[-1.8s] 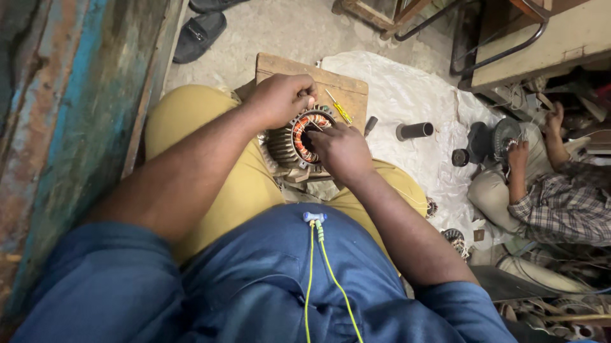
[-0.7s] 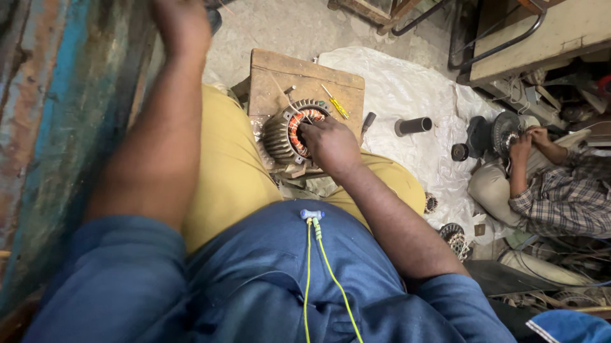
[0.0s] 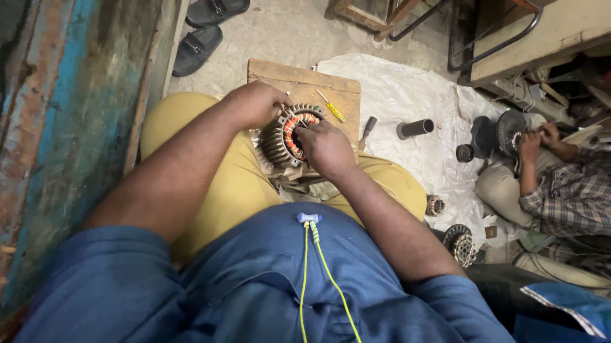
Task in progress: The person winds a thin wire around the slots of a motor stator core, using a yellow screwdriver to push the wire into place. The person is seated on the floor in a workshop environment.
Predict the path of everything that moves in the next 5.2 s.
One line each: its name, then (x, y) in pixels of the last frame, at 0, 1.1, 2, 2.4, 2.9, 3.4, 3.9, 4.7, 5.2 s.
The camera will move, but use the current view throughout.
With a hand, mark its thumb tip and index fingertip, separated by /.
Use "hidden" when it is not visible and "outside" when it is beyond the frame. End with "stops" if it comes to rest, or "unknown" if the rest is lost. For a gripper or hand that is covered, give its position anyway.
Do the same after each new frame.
thin white binding thread: (298, 118) (296, 113) (297, 116) (301, 119) (300, 119) (273, 97) (300, 133) (300, 132) (295, 131)
left hand: (277, 113)/(288, 106) (286, 96)/(282, 92) (279, 93)/(256, 99) (291, 112)/(278, 107) (291, 89)/(285, 89) (197, 10)/(202, 14) (241, 53)/(222, 47) (267, 113)/(275, 104) (272, 108)/(274, 108)
right hand: (301, 140)/(299, 131) (304, 140)/(300, 131) (304, 142)/(296, 131) (306, 144)/(298, 134) (306, 143)/(298, 133) (315, 161)/(309, 152) (322, 181)/(315, 164) (342, 144)/(341, 128) (300, 126)/(305, 119)

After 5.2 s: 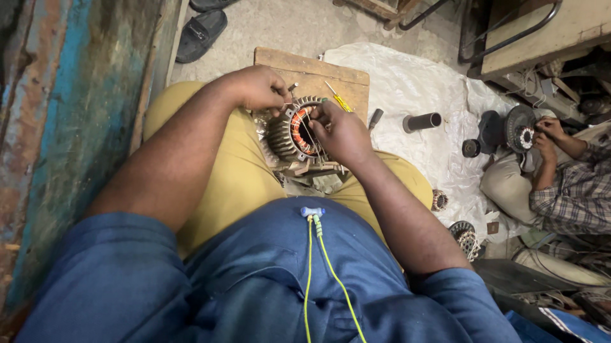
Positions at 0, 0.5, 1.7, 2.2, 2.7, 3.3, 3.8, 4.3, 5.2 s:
thin white binding thread: (306, 129) (302, 125) (274, 67) (262, 65) (300, 116) (299, 111) (300, 114) (300, 111) hidden
left hand: (283, 104)/(286, 104) (286, 109)/(285, 101) (240, 4)/(238, 14) outside/(212, 10) (247, 29)/(235, 9) (279, 102)/(290, 86) (293, 100)/(288, 93) (296, 88)/(287, 82) (259, 24)/(253, 26)

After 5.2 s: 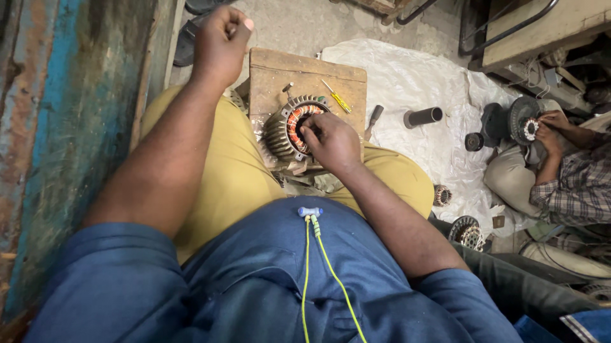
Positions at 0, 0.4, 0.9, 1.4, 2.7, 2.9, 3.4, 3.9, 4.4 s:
thin white binding thread: hidden hidden hidden (334, 152) (353, 116) (345, 108) (341, 103) stops
left hand: (253, 24)/(246, 26) (266, 41)/(259, 43) (273, 48)/(268, 53) (316, 142)/(312, 136) (276, 82)/(272, 72) (269, 65)/(264, 59) (266, 52)/(259, 51) stops
right hand: (303, 130)/(310, 127) (304, 129)/(310, 126) (312, 131)/(316, 127) (355, 161)/(354, 150) (433, 149)/(430, 147) (423, 147)/(421, 147) (421, 147)/(420, 147) stops

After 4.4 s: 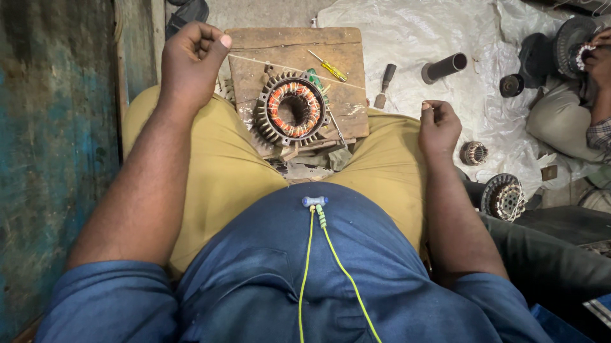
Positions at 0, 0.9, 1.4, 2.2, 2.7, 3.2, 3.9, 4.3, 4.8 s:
thin white binding thread: (325, 79) (317, 89) (278, 86) (332, 89) (320, 84) (314, 81) (309, 79) (303, 79) (296, 87)
left hand: (228, 41)/(222, 43) (269, 83)/(275, 70) (257, 81)/(258, 71) (240, 66)/(242, 58) (200, 58)/(208, 54) (175, 55)/(186, 50) (162, 53)/(174, 46) (165, 48)/(169, 39) (174, 49)/(175, 39)
right hand: (425, 104)/(426, 104) (354, 98)/(359, 75) (297, 93)/(296, 88) (429, 115)/(431, 113) (445, 117)/(447, 117) (457, 114)/(458, 115) (461, 112)/(464, 113) (449, 122)/(452, 119) (423, 134)/(427, 132)

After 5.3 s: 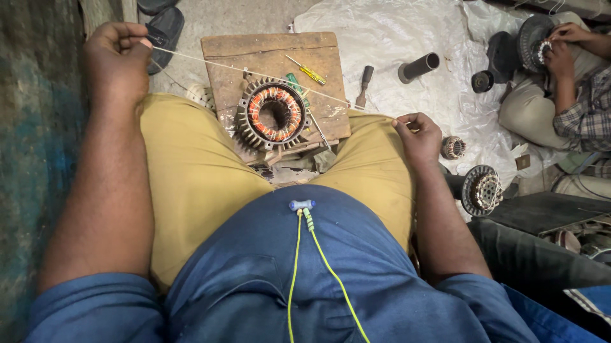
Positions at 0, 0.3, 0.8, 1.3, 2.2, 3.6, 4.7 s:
thin white binding thread: (273, 78) (273, 79) (275, 77) (274, 79) (274, 79) (278, 75) (318, 65)
left hand: (148, 46)/(141, 30) (151, 43)/(144, 31) (153, 43)/(147, 32) (152, 41)/(147, 31) (153, 39)/(147, 29) (152, 41)/(147, 32) (172, 54)/(160, 38)
right hand: (395, 122)/(400, 122) (396, 120)/(399, 122) (402, 117)/(402, 124) (398, 119)/(400, 121) (392, 125)/(398, 126) (399, 120)/(406, 122) (547, 99)/(535, 99)

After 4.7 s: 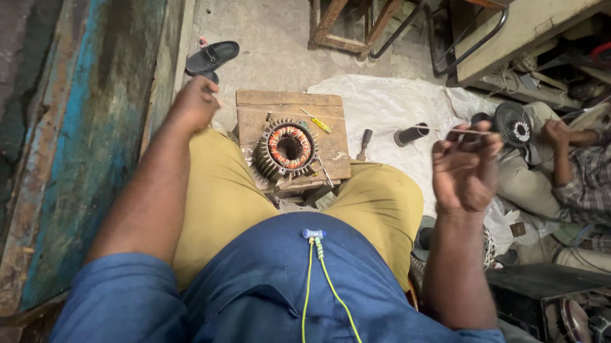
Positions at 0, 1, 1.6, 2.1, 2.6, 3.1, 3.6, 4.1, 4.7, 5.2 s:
thin white binding thread: (334, 116) (328, 132) (317, 140) (319, 141) (322, 139) (322, 143) (324, 147) (328, 144) (333, 140) (362, 131)
left hand: (220, 104)/(214, 92) (234, 130)/(233, 120) (234, 115)/(229, 108) (228, 106)/(227, 103) (226, 102)/(219, 93) (213, 94)/(209, 86) (209, 93)/(204, 86) (209, 94)/(203, 88) (209, 96)/(205, 91) (239, 118)/(236, 114)
right hand: (497, 145)/(489, 145) (422, 131)/(425, 132) (408, 175)/(416, 178) (424, 183)/(433, 182) (441, 189)/(448, 187) (445, 202)/(457, 204) (443, 206)/(457, 208) (461, 199)/(481, 205) (474, 189)/(497, 200) (491, 150)/(508, 153)

